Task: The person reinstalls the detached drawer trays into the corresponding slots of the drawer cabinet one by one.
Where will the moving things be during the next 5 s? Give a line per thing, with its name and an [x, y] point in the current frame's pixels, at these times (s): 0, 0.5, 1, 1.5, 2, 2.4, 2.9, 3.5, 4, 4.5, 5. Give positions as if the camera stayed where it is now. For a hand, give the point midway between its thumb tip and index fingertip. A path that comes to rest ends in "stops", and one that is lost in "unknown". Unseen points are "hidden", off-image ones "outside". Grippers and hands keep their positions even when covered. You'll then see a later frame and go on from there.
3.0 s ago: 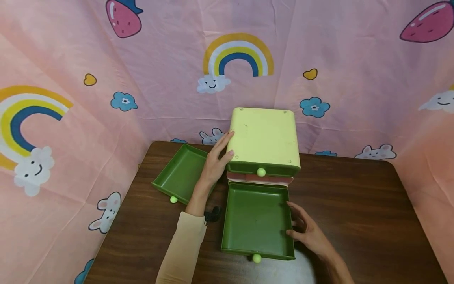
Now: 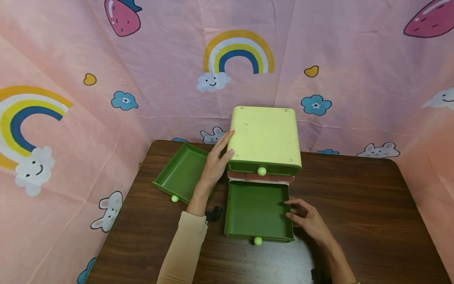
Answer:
green drawer tray with knob: [259, 210] [259, 208] [259, 206] [259, 204] [257, 203] [258, 203] [258, 201] [259, 199] [259, 197] stops

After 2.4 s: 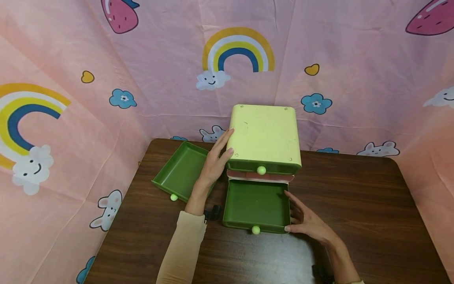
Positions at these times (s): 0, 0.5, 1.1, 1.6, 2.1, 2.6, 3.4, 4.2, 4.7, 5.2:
green drawer tray with knob: [258, 202] [257, 200] [259, 198] [258, 196] [258, 195] [258, 194] [258, 193] stops
right hand: [277, 208] [278, 207] [278, 206] [278, 204] [278, 205] [278, 203] [278, 202] [278, 199] stops

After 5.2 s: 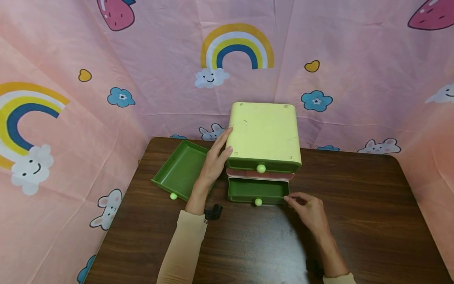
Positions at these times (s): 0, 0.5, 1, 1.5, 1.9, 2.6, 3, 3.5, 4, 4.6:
right hand: [278, 197] [279, 192] [279, 192] [275, 193] [270, 193] [264, 192] [265, 192] [283, 187] [291, 182] [296, 174]

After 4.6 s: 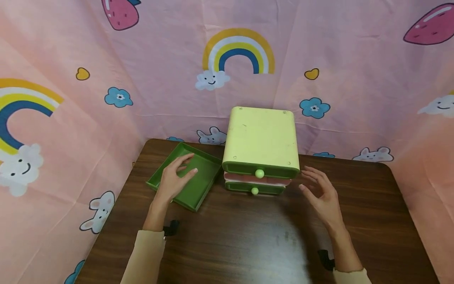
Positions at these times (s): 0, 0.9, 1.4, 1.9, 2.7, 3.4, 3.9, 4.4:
left hand: [188, 162] [172, 167] [163, 169] [159, 169] [160, 171] [159, 171] [157, 171] [154, 174]
right hand: [294, 179] [292, 168] [285, 165] [284, 165] stops

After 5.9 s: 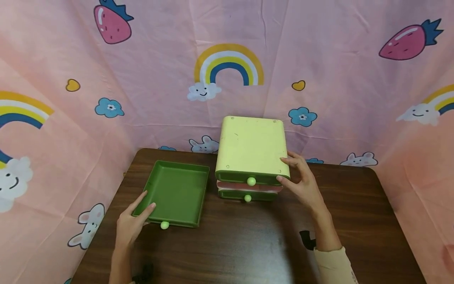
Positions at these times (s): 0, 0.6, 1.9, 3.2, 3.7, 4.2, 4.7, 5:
green drawer tray with knob: [175, 194] [177, 196] [173, 211] [182, 224] [186, 223] [194, 221] [199, 221] [207, 221]
left hand: [142, 197] [145, 200] [138, 218] [144, 233] [148, 233] [158, 232] [164, 233] [172, 235]

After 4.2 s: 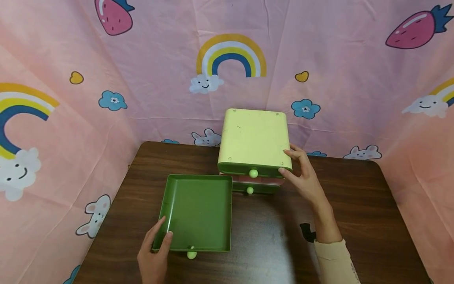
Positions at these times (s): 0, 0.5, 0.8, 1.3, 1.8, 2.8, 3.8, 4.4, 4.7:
green drawer tray with knob: [196, 213] [201, 213] [209, 213] [217, 213] [230, 215] [241, 215] [250, 215] [252, 213] [253, 210]
left hand: [161, 223] [167, 224] [175, 226] [183, 226] [196, 227] [209, 231] [219, 230] [220, 228] [221, 225]

